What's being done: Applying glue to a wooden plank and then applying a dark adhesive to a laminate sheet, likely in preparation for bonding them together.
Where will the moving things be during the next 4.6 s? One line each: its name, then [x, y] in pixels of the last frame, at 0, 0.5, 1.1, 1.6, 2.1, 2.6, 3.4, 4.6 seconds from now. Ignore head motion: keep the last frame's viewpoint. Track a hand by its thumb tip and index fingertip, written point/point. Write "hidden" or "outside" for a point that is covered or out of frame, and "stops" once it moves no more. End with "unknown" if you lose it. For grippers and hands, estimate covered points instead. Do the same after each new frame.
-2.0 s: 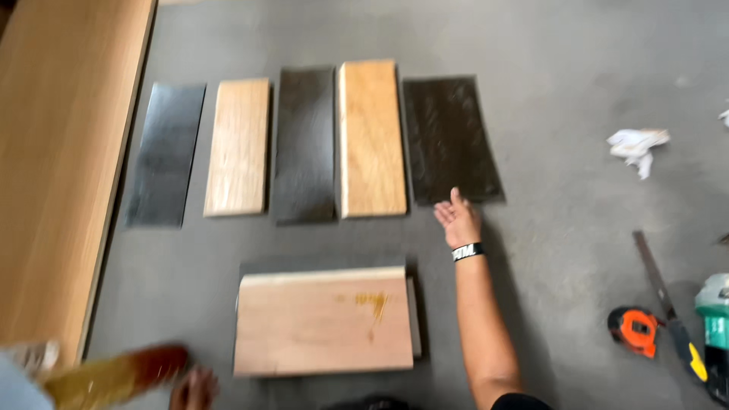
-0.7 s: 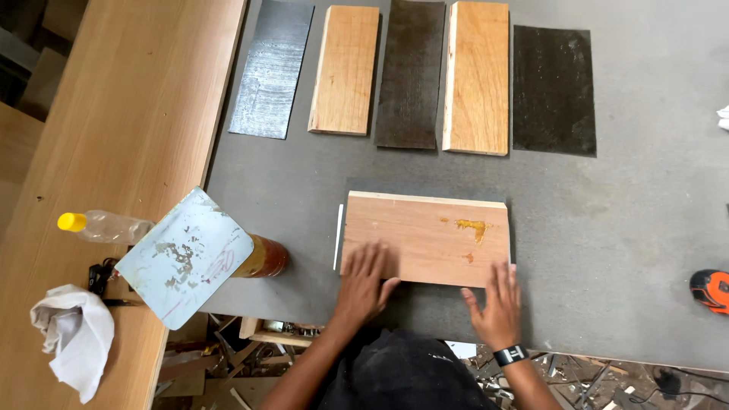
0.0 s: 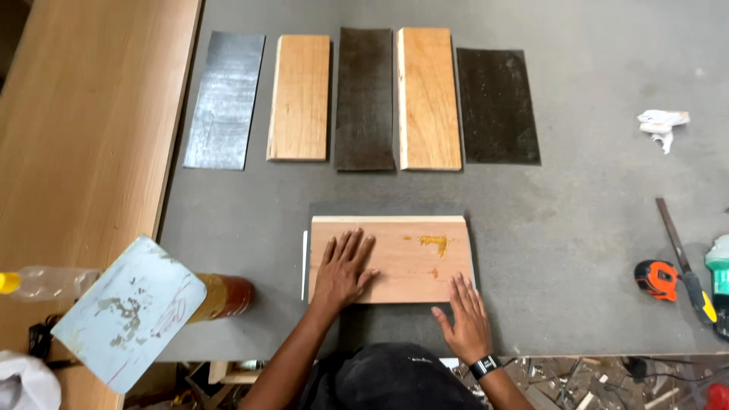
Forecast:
plastic bottle of amber glue: [214, 296] [214, 296] [214, 296] [214, 296] [214, 296] [214, 296] [207, 282] [339, 260]
flat blue-gray glue spreader: [129, 313] [129, 313] [129, 313] [129, 313] [129, 313] [129, 313] [374, 200] [551, 287]
left hand: [377, 270]/[371, 237] [327, 225]/[305, 217] [313, 229]/[289, 220] [340, 238]/[337, 217] [310, 228]/[296, 223] [242, 334]/[196, 337] [245, 282]/[185, 273] [349, 281]/[367, 234]
right hand: [436, 312]/[452, 280] [441, 309]/[452, 279] [444, 302]/[452, 277] [345, 228]/[350, 211] [497, 229]/[510, 230] [300, 311]/[300, 287] [393, 239]/[395, 222] [564, 303]/[576, 287]

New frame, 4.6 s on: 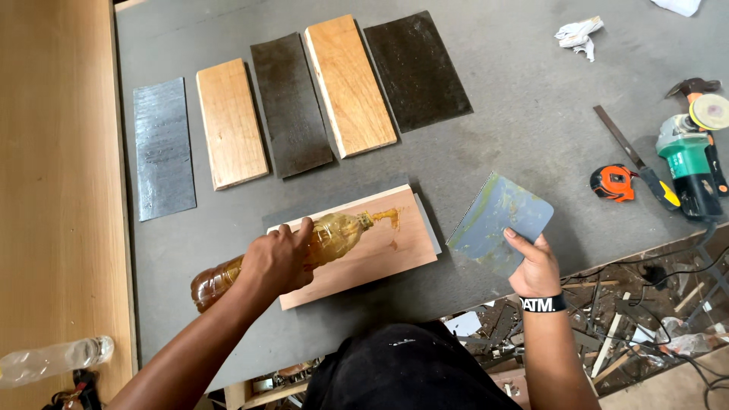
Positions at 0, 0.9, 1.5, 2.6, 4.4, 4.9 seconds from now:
plastic bottle of amber glue: [285, 260] [305, 235] [308, 232] [264, 270] hidden hidden
flat blue-gray glue spreader: [501, 222] [495, 218] [495, 220] [324, 225] [540, 313] [550, 302]
left hand: [301, 275]/[303, 227] [319, 249]/[330, 202] [324, 245]/[334, 199] [269, 305]/[228, 267] unknown
right hand: [511, 233]/[518, 215] [508, 224]/[517, 208] [506, 225]/[515, 211] [330, 229]/[330, 220] [557, 344]/[541, 322] [570, 331]/[616, 298]

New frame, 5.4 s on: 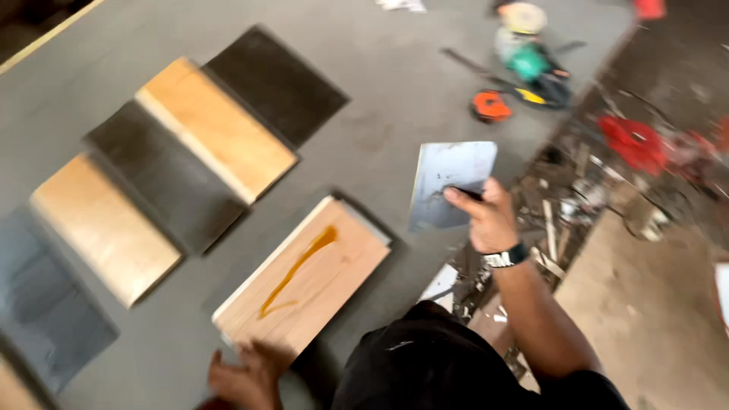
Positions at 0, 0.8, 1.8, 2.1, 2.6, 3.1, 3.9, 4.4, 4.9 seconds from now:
flat blue-gray glue spreader: [452, 183] [328, 200] [296, 227] [288, 274] [290, 252] [284, 296] [263, 309] [234, 275] [241, 333]
left hand: [241, 357]/[218, 364] [237, 344]/[227, 339] [240, 345]/[233, 339] [235, 344]/[230, 340] [232, 347]/[226, 342] [229, 348]/[228, 342] [231, 353]/[229, 344] [231, 356]/[228, 346] [210, 391]/[207, 376]
right hand: [441, 197]/[447, 179] [341, 201]/[343, 184] [308, 211]/[297, 207] [302, 256]/[287, 250] [306, 243]/[291, 235] [301, 282]/[282, 279] [276, 290]/[257, 287] [256, 264]/[243, 257] [258, 313]/[237, 312]

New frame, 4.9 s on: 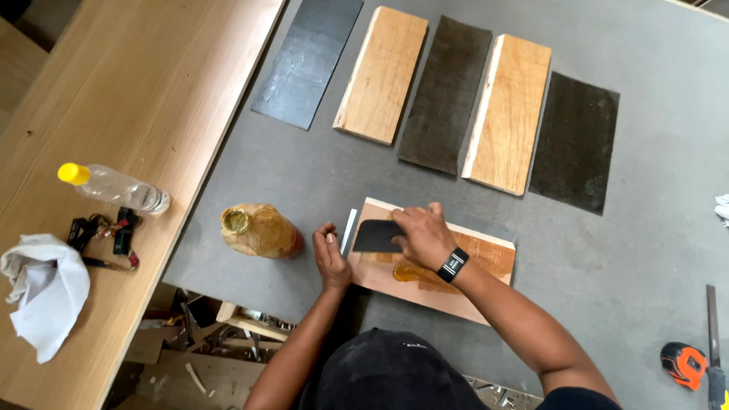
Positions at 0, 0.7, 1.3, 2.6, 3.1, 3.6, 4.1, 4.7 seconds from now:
flat blue-gray glue spreader: [378, 237] [406, 213] [440, 246] [372, 255] [395, 248] [385, 295] [418, 255] [434, 306]
left hand: [327, 238]/[332, 226] [326, 237]/[338, 230] [360, 290]/[344, 256] [300, 305]/[303, 294] [320, 300]/[326, 286] [321, 295]/[319, 278] [359, 291]/[346, 260] [362, 293]/[347, 259]
right hand: [399, 242]/[395, 225] [438, 220]/[434, 214] [458, 273]/[448, 250] [392, 281]/[373, 264] [414, 269]/[393, 251] [404, 314]/[378, 295] [441, 278]/[415, 253] [455, 335]/[432, 310]

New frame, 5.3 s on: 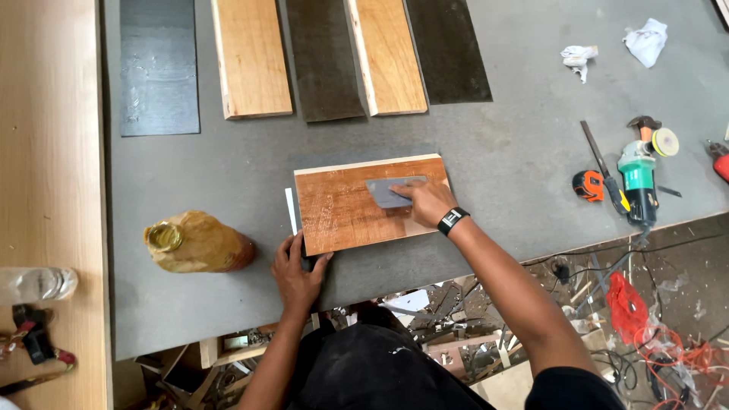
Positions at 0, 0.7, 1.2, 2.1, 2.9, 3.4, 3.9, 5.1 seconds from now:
flat blue-gray glue spreader: [394, 191] [414, 195] [415, 193] [436, 199] [412, 197] [458, 185] [444, 193] [450, 224]
right hand: [422, 203]/[393, 188] [445, 208]/[412, 196] [435, 191]/[411, 197] [470, 207]/[435, 197] [423, 191]/[409, 205] [466, 183]/[457, 194] [480, 199]/[441, 190] [491, 240]/[442, 222]

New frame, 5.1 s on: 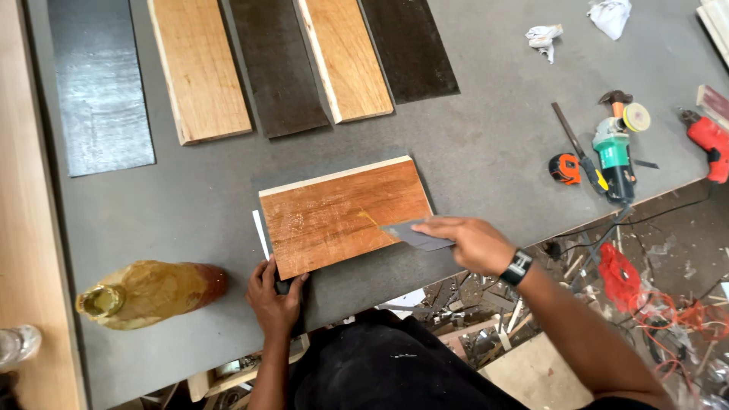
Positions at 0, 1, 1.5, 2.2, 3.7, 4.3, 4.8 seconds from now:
flat blue-gray glue spreader: [419, 233] [360, 213] [362, 192] [382, 264] [330, 204] [343, 241] [326, 253]
right hand: [462, 246]/[412, 233] [381, 233]/[349, 205] [384, 212]/[354, 190] [415, 276]/[383, 265] [349, 225]/[318, 201] [366, 249]/[338, 238] [355, 269]/[317, 248]

